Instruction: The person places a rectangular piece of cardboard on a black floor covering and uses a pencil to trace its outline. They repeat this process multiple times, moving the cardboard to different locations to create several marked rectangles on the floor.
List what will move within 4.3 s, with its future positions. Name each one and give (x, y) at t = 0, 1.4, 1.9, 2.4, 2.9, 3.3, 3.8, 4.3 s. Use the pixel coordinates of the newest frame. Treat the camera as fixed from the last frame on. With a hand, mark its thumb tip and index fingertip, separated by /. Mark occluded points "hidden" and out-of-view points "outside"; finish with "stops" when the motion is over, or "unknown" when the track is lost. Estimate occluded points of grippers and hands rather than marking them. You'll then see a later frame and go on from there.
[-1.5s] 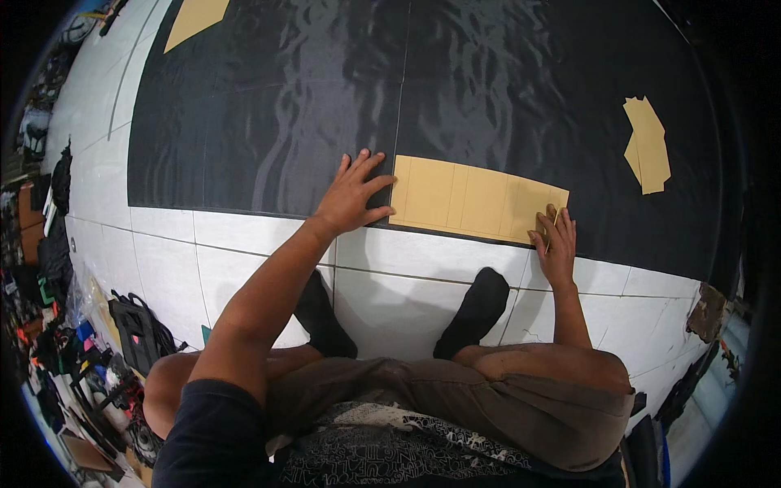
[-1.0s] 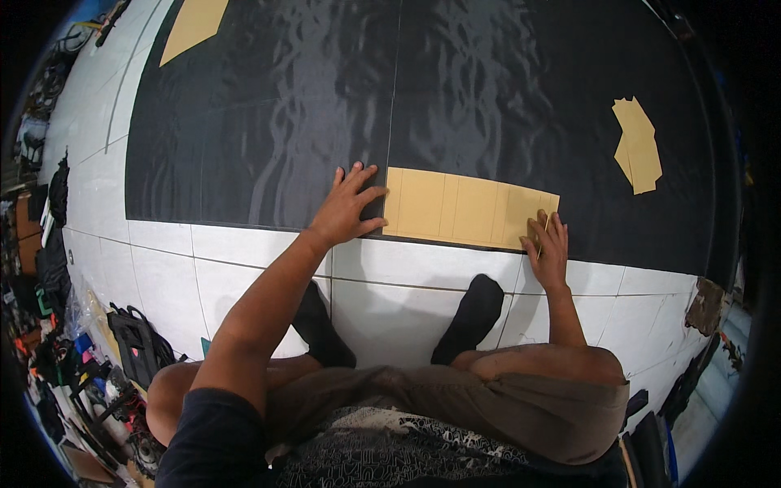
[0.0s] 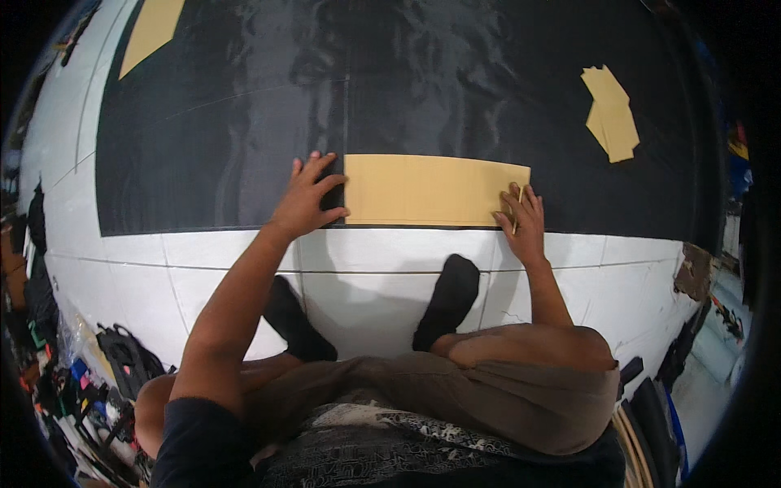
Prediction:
rectangular yellow cardboard template: (437, 190) (440, 191) (461, 189) (452, 190) (438, 194) (442, 192) (446, 186) (449, 186)
thin yellow pencil: (519, 205) (545, 204) (392, 149) (369, 157) (487, 164) (528, 171) (540, 177) (538, 180)
left hand: (343, 215)/(343, 180) (400, 221)/(404, 180) (399, 220)/(406, 179) (399, 216)/(400, 183) (396, 220)/(413, 173) (396, 205)/(430, 175) (404, 206)/(449, 191) (415, 200)/(456, 195)
right hand: (498, 214)/(504, 194) (528, 211)/(533, 196) (391, 148)/(385, 142) (364, 158)/(362, 153) (473, 161)/(473, 160) (521, 167)/(519, 167) (534, 171)/(531, 171) (533, 175)/(531, 173)

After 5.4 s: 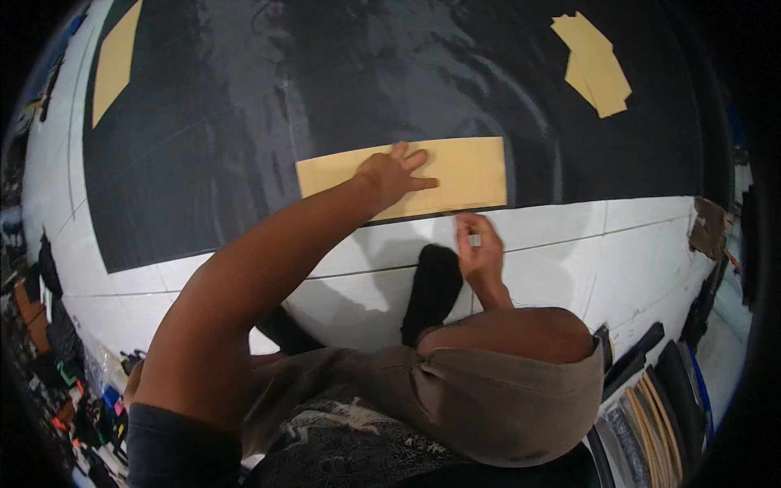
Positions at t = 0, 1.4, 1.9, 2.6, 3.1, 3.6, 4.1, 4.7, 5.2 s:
rectangular yellow cardboard template: (408, 177) (411, 174) (406, 174) (414, 100) (397, 109) stops
thin yellow pencil: (470, 228) (510, 209) (492, 205) (451, 104) (439, 114) (437, 117) (426, 114) stops
left hand: (388, 191)/(436, 182) (368, 209)/(430, 184) (385, 187)/(427, 176) (288, 147)/(280, 120) (311, 144)/(306, 115) (305, 150)/(299, 119) (293, 152)/(290, 120) (291, 152)/(287, 120) (298, 151)/(293, 119)
right hand: (459, 226)/(461, 217) (505, 211)/(505, 207) (480, 212)/(485, 203) (439, 127)/(442, 107) (429, 138)/(430, 117) (421, 141)/(423, 122) stops

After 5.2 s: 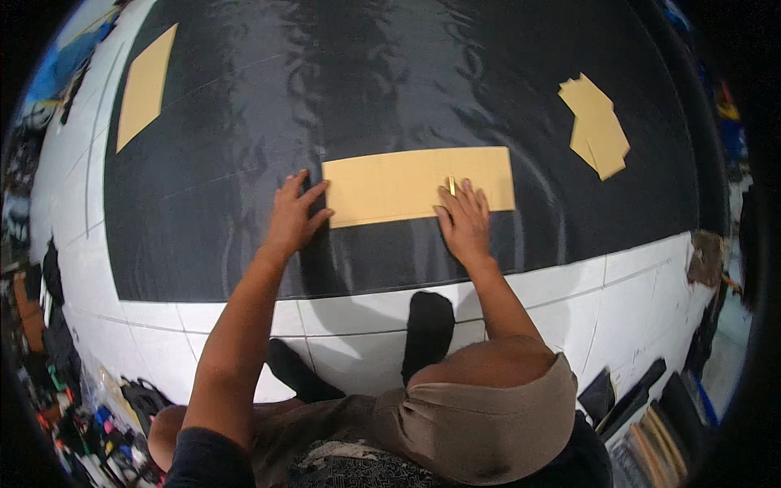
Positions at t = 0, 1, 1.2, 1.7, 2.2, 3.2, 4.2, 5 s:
rectangular yellow cardboard template: (420, 184) (422, 186) (423, 186) (426, 186) (438, 183) (423, 188) (433, 187) (425, 184)
thin yellow pencil: (451, 187) (458, 189) (456, 188) (459, 187) (358, 144) (468, 150) (520, 155) (532, 193)
left hand: (330, 213)/(327, 182) (334, 213)/(329, 182) (331, 213)/(343, 181) (384, 215)/(383, 174) (385, 218)/(384, 182) (385, 218)/(389, 172) (399, 207)/(435, 178) (430, 211)/(470, 177)
right hand: (440, 210)/(445, 190) (443, 211)/(447, 191) (441, 210)/(446, 190) (443, 211)/(451, 188) (355, 146)/(352, 143) (457, 150)/(456, 150) (515, 152)/(513, 154) (513, 174)/(514, 168)

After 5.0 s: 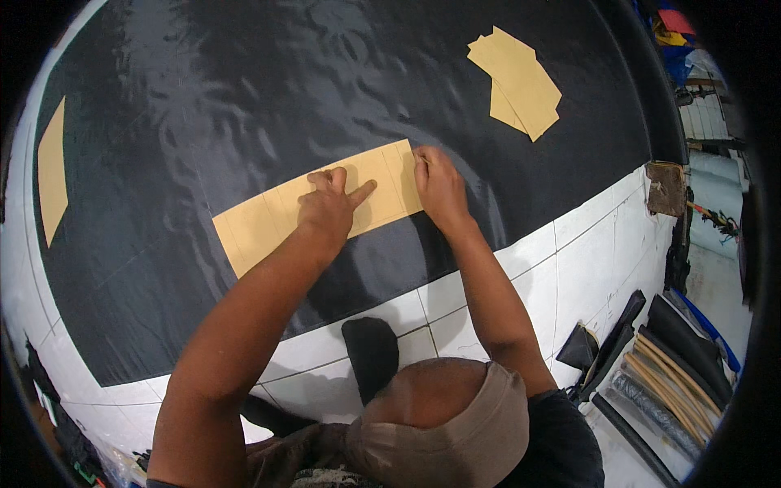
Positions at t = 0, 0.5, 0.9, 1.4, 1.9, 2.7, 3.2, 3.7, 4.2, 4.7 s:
rectangular yellow cardboard template: (321, 201) (323, 199) (274, 174) (297, 131) (291, 140) (296, 143) (296, 141) (292, 143) stops
thin yellow pencil: (445, 178) (459, 206) (386, 234) (370, 147) (373, 150) (367, 164) (369, 167) (378, 165) stops
left hand: (335, 228)/(368, 179) (333, 229)/(359, 178) (262, 178)/(236, 184) (290, 200)/(270, 175) (280, 204)/(265, 185) (266, 197)/(254, 189) (267, 193)/(250, 187) (276, 188)/(255, 174) stops
right hand: (416, 162)/(418, 155) (451, 205)/(450, 199) (372, 247)/(373, 237) (355, 155)/(356, 132) (360, 160)/(357, 142) (350, 176)/(354, 152) (351, 176)/(356, 154) (362, 173)/(365, 152) stops

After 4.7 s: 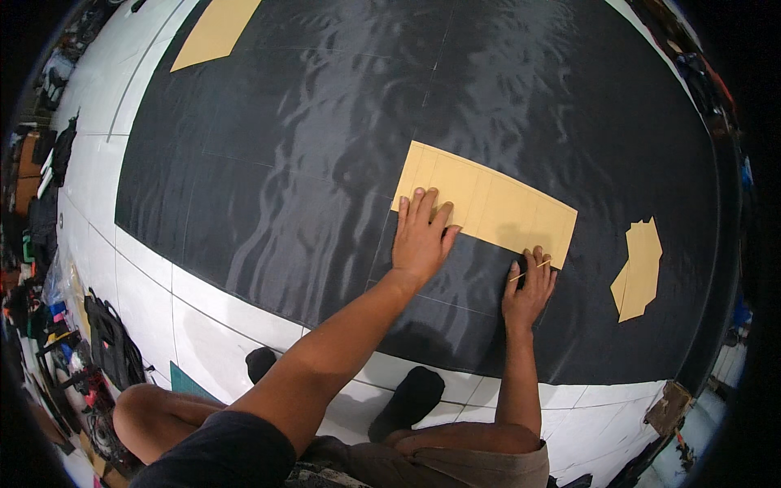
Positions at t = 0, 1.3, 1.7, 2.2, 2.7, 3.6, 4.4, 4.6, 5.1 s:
rectangular yellow cardboard template: (487, 203) (502, 211) (502, 212) (489, 209) (497, 211) (496, 206) (475, 187) (472, 141) (482, 161)
thin yellow pencil: (530, 271) (440, 141) (432, 141) (567, 203) (591, 220) hidden (570, 297) (567, 291) (565, 284)
left hand: (458, 229)/(450, 205) (460, 231)/(450, 181) (461, 231)/(449, 182) (457, 234)/(467, 178) (462, 218)/(497, 185) (513, 241)/(545, 228) (492, 183)/(476, 138) (443, 133)/(401, 119) (426, 189)/(414, 154)
right hand: (517, 267)/(528, 253) (436, 139)/(431, 139) (430, 139)/(426, 138) (559, 199)/(556, 199) (587, 214)/(581, 213) (576, 237)/(575, 232) (566, 286)/(565, 278) (563, 280)/(563, 275) (553, 272)/(558, 275)

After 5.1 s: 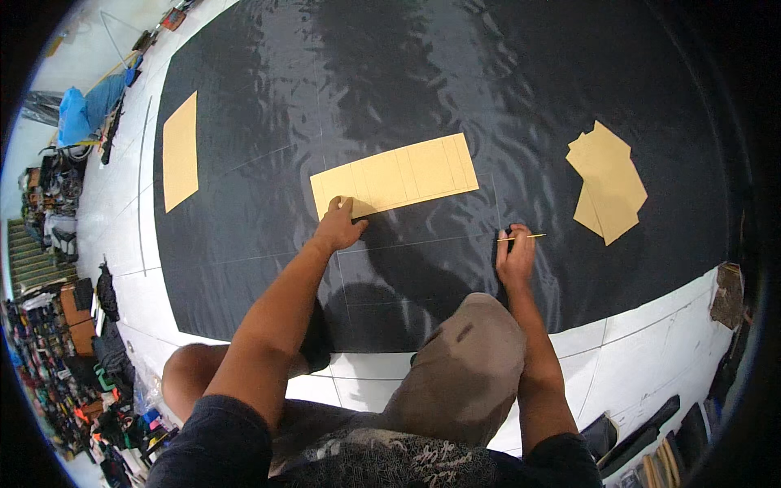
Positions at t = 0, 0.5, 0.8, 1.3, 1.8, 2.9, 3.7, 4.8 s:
rectangular yellow cardboard template: (395, 178) (404, 171) (419, 161) (414, 162) stops
thin yellow pencil: (521, 238) (567, 312) (542, 271) (485, 197) (464, 185) (464, 196) (467, 197) (472, 196)
left hand: (365, 223)/(348, 200) (380, 204)/(369, 185) (390, 194)/(387, 174) (326, 181)/(324, 161) (340, 193)/(334, 169) (337, 198)/(332, 172) (338, 198)/(333, 172) (345, 194)/(340, 169)
right hand: (503, 234)/(512, 233) (554, 305)/(560, 307) (569, 343)/(580, 354) (470, 204)/(476, 192) (451, 192)/(451, 174) (446, 202)/(451, 184) (449, 203)/(454, 185) (459, 200)/(461, 182)

